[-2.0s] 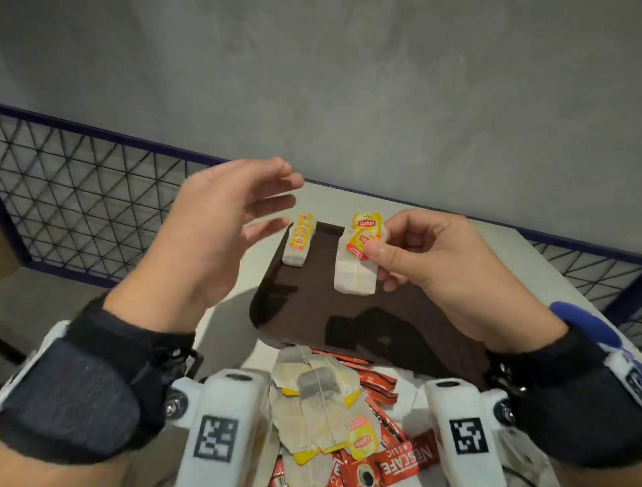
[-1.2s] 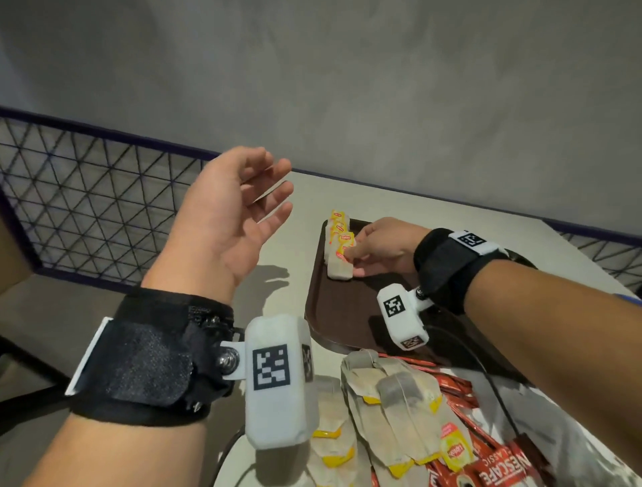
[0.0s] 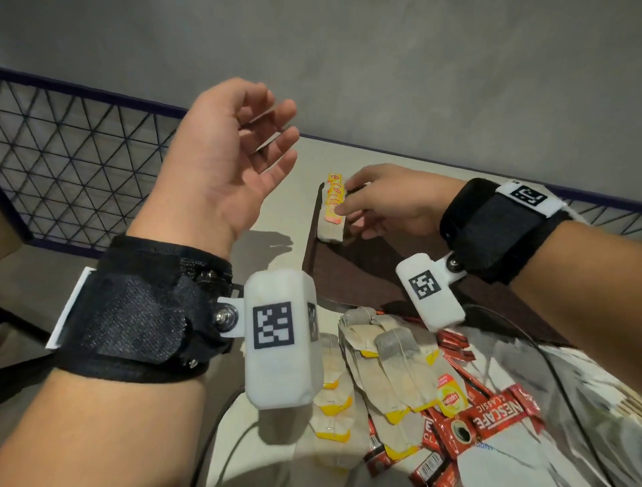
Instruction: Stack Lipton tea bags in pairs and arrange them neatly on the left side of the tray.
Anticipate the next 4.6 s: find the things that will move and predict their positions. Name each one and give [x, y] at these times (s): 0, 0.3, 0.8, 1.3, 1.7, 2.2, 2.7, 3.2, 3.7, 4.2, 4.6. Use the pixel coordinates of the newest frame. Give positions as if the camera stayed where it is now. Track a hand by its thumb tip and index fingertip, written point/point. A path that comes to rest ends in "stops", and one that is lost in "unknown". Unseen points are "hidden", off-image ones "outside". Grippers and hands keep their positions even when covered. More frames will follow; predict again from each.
Lipton tea bag: [406, 370] [406, 370] [409, 358] [410, 233] [377, 167] [370, 165] [384, 167] [401, 168] [391, 164] [339, 225] [331, 234]
Lipton tea bag: hidden hidden hidden [424, 349] [424, 349] [396, 329] [414, 218] [410, 200] [391, 188] [336, 241] [329, 246]
left hand: [265, 92]/[270, 98] [272, 90]/[283, 101] [379, 159]/[375, 169] [437, 253]/[413, 242] [398, 173]/[395, 174] [392, 164]/[389, 165] [402, 175]/[408, 184] [396, 179]/[420, 165] [359, 176]/[340, 123] [244, 94]/[243, 76] [207, 102]/[208, 74]
right hand: [338, 216]/[341, 205] [401, 359]/[380, 321] [419, 405]/[416, 390] [439, 214]/[428, 208] [425, 387]/[407, 349] [427, 327]/[408, 334] [418, 187]/[402, 158] [404, 174]/[408, 134] [387, 162]/[397, 167] [336, 228]/[341, 221] [330, 244]/[333, 231]

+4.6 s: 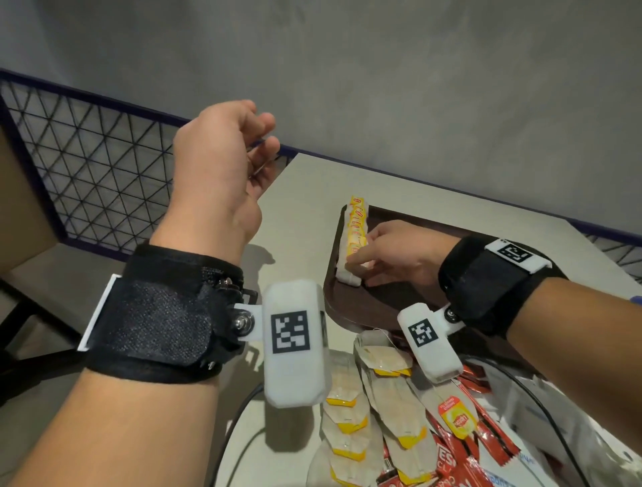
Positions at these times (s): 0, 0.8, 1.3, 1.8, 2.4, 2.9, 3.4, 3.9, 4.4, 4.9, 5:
Lipton tea bag: [352, 255] [368, 268] hidden hidden hidden hidden hidden hidden hidden hidden hidden
Lipton tea bag: [350, 267] [365, 279] hidden hidden hidden hidden hidden hidden hidden hidden hidden
Lipton tea bag: [383, 355] [383, 355] [383, 355] [408, 320] [454, 255] [441, 226] [447, 242] [469, 256] [446, 240] stops
Lipton tea bag: hidden hidden hidden [453, 326] [534, 256] [546, 244] [533, 253] [516, 258] [503, 238] [509, 235] [513, 240]
left hand: [254, 133]/[257, 109] [312, 146]/[315, 134] [401, 313]/[404, 309] [446, 311]/[437, 305] [474, 264]/[467, 257] [450, 221]/[450, 225] [457, 236]/[458, 232] [489, 231]/[485, 244] [474, 221]/[463, 228] [466, 217]/[460, 227] [470, 224]/[461, 232]
right hand: [351, 265]/[354, 253] [427, 372]/[396, 324] [401, 399]/[382, 356] [434, 300]/[429, 319] [510, 257]/[498, 257] [535, 236]/[517, 234] [519, 242]/[501, 215] [484, 251]/[491, 220] [484, 260]/[483, 239] [493, 244]/[497, 231] [504, 233]/[499, 228]

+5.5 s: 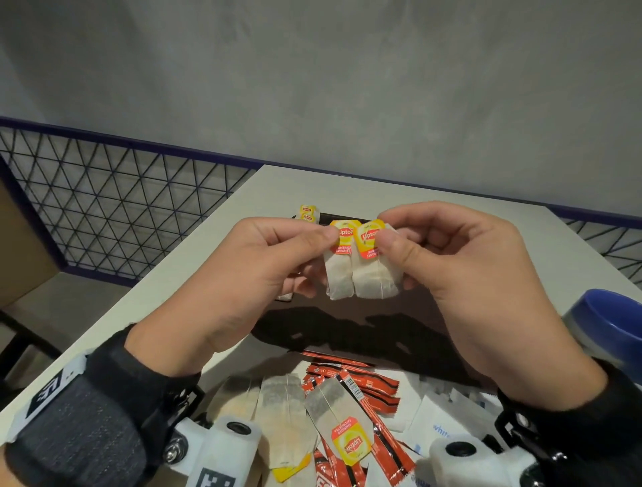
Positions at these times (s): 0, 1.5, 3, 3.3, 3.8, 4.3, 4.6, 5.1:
Lipton tea bag: [341, 261] [292, 291] [267, 299] [267, 299] hidden hidden hidden hidden
Lipton tea bag: [375, 261] [293, 305] [274, 300] stops
pair of Lipton tea bags: [284, 425] [284, 425] [284, 425] [284, 425] [303, 365] [363, 298] [357, 269] [356, 260]
left hand: [334, 235]/[351, 251] [235, 167]/[257, 193] [260, 190]/[275, 212] [272, 195]/[284, 220] [301, 203]/[312, 231] [357, 312]/[360, 294] [348, 281]/[355, 271] [337, 236]/[351, 251]
right hand: [382, 244]/[379, 225] [292, 297]/[295, 299] outside/[258, 423] [267, 481]/[271, 427] [297, 358]/[299, 370] [363, 281]/[353, 285] [364, 266]/[366, 250] [378, 265]/[374, 231]

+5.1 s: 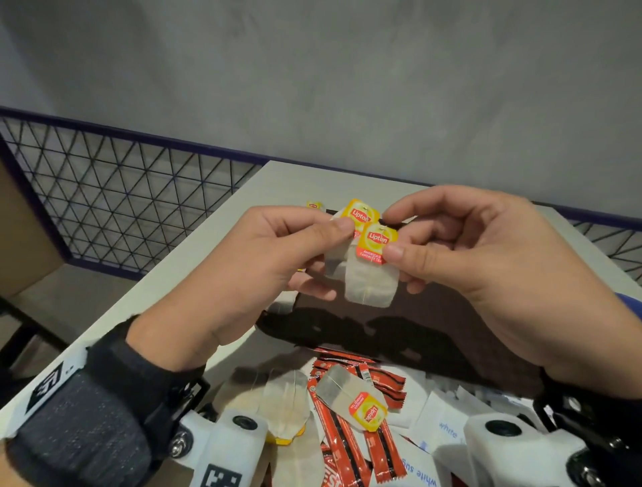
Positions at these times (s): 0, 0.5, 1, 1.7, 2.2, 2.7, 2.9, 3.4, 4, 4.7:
pair of Lipton tea bags: [366, 256] [370, 264] [372, 267] [368, 271] [354, 224] [338, 219] [336, 216] stops
Lipton tea bag: [352, 399] [352, 399] [352, 399] [352, 399] [352, 399] [352, 399] [352, 399] [352, 399] [352, 399] [359, 386]
left hand: [349, 232]/[362, 246] [350, 250]/[373, 265] [357, 252]/[380, 265] [360, 248]/[379, 249] [270, 175]/[282, 184] [245, 171]/[256, 178] [245, 173]/[257, 179] [247, 174]/[260, 180] [255, 174]/[271, 180] [279, 186]/[294, 195]
right hand: [392, 261]/[386, 227] [378, 251]/[379, 220] [378, 252]/[378, 253] [380, 256]/[372, 253] [359, 221]/[355, 217] [347, 219]/[344, 211] [340, 215]/[337, 209] [341, 229]/[342, 211] [320, 290]/[311, 276] [331, 416]/[349, 388]

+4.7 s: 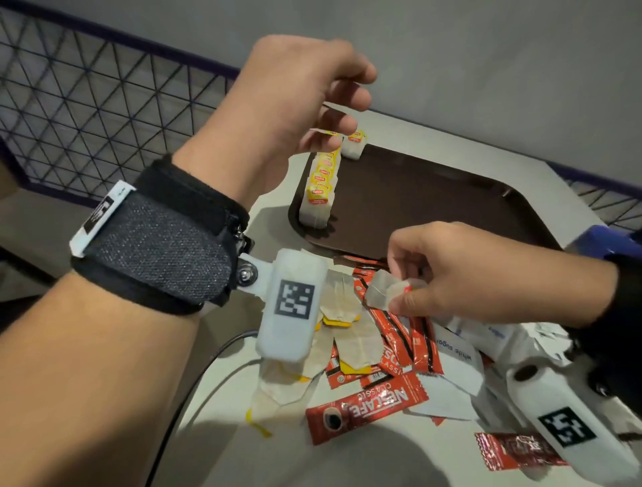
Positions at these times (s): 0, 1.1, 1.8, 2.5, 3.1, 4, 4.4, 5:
Lipton tea bag: [393, 292] hidden [337, 265] [387, 157] [404, 163] [394, 156] [357, 154] [352, 154]
Lipton tea bag: [340, 299] [340, 299] [331, 267] [395, 144] [409, 149] [395, 144] [358, 143] [354, 144]
left hand: [360, 70]/[372, 85] [330, 31]/[343, 42] [333, 38]/[345, 48] [408, 120]/[411, 130] [410, 134]/[420, 137] [277, 22]/[287, 14] [281, 6]/[293, 2] [281, 15]/[292, 12]
right hand: [382, 308]/[401, 284] [319, 336]/[338, 310] [343, 273]/[351, 281] [423, 126]/[424, 81] [445, 134]/[442, 132] [402, 149]/[409, 148] [363, 151]/[368, 145] [358, 144]/[354, 143]

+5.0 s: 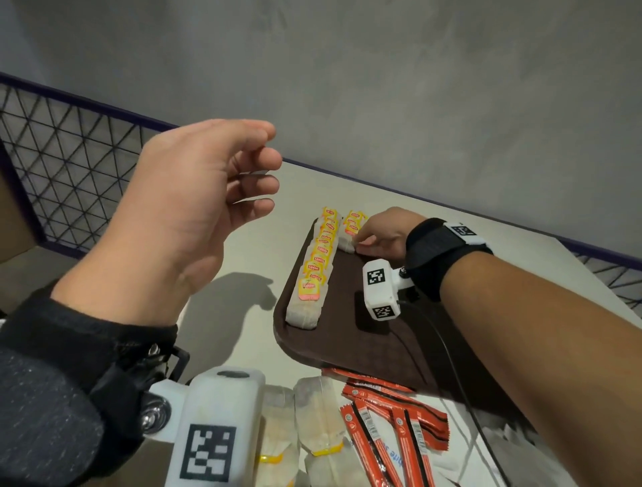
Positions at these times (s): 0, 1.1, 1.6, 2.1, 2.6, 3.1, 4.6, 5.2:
pair of Lipton tea bags: [277, 424] [277, 424] [281, 414] [394, 245] [389, 277] [384, 276] [389, 254] [385, 246]
left hand: [266, 136]/[277, 133] [215, 155]/[236, 160] [220, 150]/[237, 157] [389, 228]/[398, 269] [402, 281]/[407, 292] [397, 271]/[407, 274] [395, 256]/[391, 236] [324, 196]/[323, 186]
right hand: [356, 228]/[353, 225] outside/[258, 454] [263, 452]/[260, 447] [408, 247]/[408, 249] [417, 256]/[415, 253] [407, 258]/[412, 240] [409, 252]/[411, 264] [389, 257]/[402, 257]

